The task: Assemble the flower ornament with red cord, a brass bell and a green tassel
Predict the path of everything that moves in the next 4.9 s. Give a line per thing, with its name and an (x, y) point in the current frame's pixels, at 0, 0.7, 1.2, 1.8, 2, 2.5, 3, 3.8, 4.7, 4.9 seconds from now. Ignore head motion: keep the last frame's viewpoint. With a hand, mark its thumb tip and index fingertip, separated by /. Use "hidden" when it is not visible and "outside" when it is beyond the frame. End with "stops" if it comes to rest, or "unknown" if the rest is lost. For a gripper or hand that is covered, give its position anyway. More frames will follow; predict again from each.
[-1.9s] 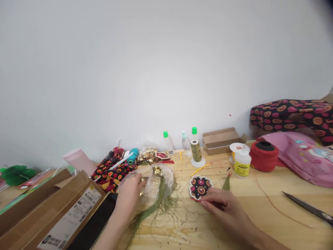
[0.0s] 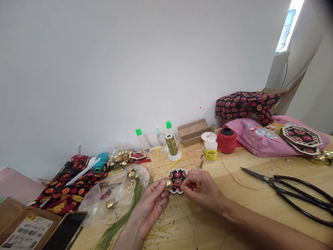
large brass bell: (169, 184) (169, 184) (173, 188) (176, 184) (175, 187) (177, 187) (176, 198) (171, 225) (176, 225) (176, 226)
red cord: (180, 187) (179, 187) (180, 186) (171, 183) (172, 185) (167, 185) (170, 192) (176, 206) (179, 206) (180, 208)
left hand: (166, 182)/(167, 182) (167, 183)/(169, 179) (172, 186)/(172, 181) (165, 179)/(173, 184) (173, 186)/(174, 184) (162, 184)/(162, 187) unknown
right hand: (184, 185)/(184, 192) (184, 185)/(183, 192) (179, 190)/(178, 188) (178, 191)/(172, 179) (178, 194)/(171, 181) (181, 195)/(173, 183) (187, 195)/(175, 189) (170, 201)/(168, 200) stops

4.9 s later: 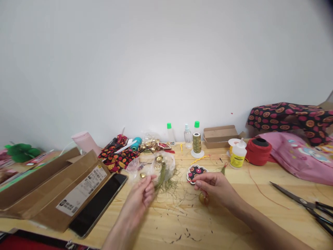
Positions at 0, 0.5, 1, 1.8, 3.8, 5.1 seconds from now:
large brass bell: (203, 198) (209, 202) (207, 199) (210, 200) stops
red cord: (203, 191) (206, 195) (191, 183) (190, 184) (190, 183) (208, 188)
small gold bead: hidden hidden hidden hidden (157, 158) (193, 174)
left hand: (152, 176)/(153, 177) (154, 163)/(154, 165) unknown
right hand: (196, 181)/(193, 182) (195, 182)/(192, 183) (194, 183)/(192, 185) (194, 183)/(194, 189) (194, 183)/(192, 186) (203, 168)/(202, 172)

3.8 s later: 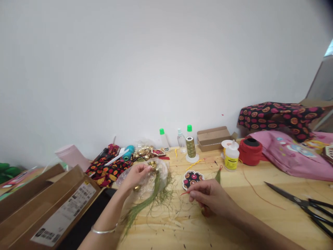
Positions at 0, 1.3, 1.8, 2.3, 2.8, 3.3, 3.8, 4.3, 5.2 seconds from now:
red cord: (185, 193) (204, 197) stops
small gold bead: (150, 167) (188, 182) (191, 180) (194, 184) stops
left hand: (153, 167)/(150, 173) (187, 176)/(190, 179) (192, 177)/(193, 181) (193, 177)/(194, 181) (194, 179)/(196, 179) (198, 184)/(196, 181) (194, 179)/(195, 180) (196, 184)/(195, 183) (196, 185)/(197, 186)
right hand: (189, 194)/(187, 197) (197, 176)/(196, 180) (195, 181)/(193, 181) (196, 180)/(194, 180) (195, 178)/(198, 178) (196, 178)/(198, 178) (196, 177)/(198, 178) (195, 180)/(196, 181) (197, 179)/(197, 177)

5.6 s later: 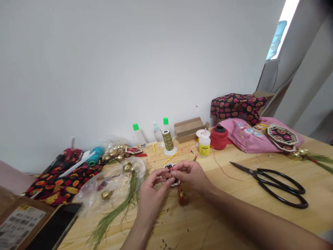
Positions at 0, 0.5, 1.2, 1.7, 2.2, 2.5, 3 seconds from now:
small gold bead: (172, 176) (171, 177) (168, 176) (165, 174) (168, 174) stops
left hand: (172, 178)/(171, 173) (170, 177)/(171, 174) (167, 174)/(167, 174) (165, 174)/(164, 174) (168, 176)/(166, 174) (169, 176)/(166, 176) (168, 177)/(166, 178)

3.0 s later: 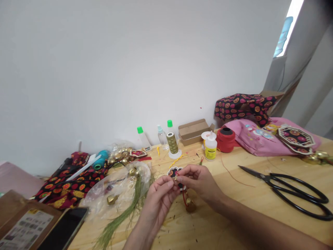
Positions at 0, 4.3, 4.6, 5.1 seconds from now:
large brass bell: (190, 206) (193, 214) (193, 211) (192, 210)
red cord: (184, 197) (185, 202) (184, 214) (182, 212)
small gold bead: (176, 181) (179, 188) (175, 203) (172, 201)
left hand: (174, 182)/(172, 182) (187, 249)/(189, 234) (179, 206)/(173, 192) (177, 207)/(171, 198)
right hand: (177, 179)/(178, 178) (181, 186)/(183, 186) (175, 201)/(176, 195) (172, 203)/(174, 197)

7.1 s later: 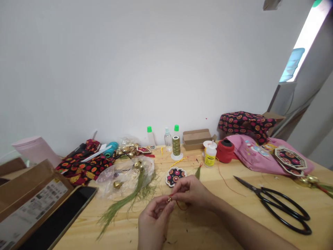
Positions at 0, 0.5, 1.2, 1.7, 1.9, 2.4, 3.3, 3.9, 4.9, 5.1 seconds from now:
red cord: (178, 205) (183, 196) (177, 205) (180, 208) (180, 208) (178, 204) (169, 197) (170, 199) (173, 203) (181, 210)
small gold bead: (170, 199) (173, 206) (169, 202) (171, 201) (171, 201) (170, 200) (163, 197) stops
left hand: (174, 202)/(170, 198) (179, 210)/(174, 205) (174, 206)/(170, 202) (174, 207)/(172, 201) (173, 206)/(171, 200) (173, 205)/(173, 202) (162, 201)/(159, 198) (166, 204)/(162, 201) stops
right hand: (171, 199)/(173, 198) (176, 188)/(178, 187) (169, 203)/(171, 202) (170, 203)/(172, 202) (170, 202)/(174, 201) (174, 200)/(173, 201) (176, 198)/(176, 201) (173, 199)/(172, 202) (168, 202)/(168, 203) (169, 201)/(169, 204)

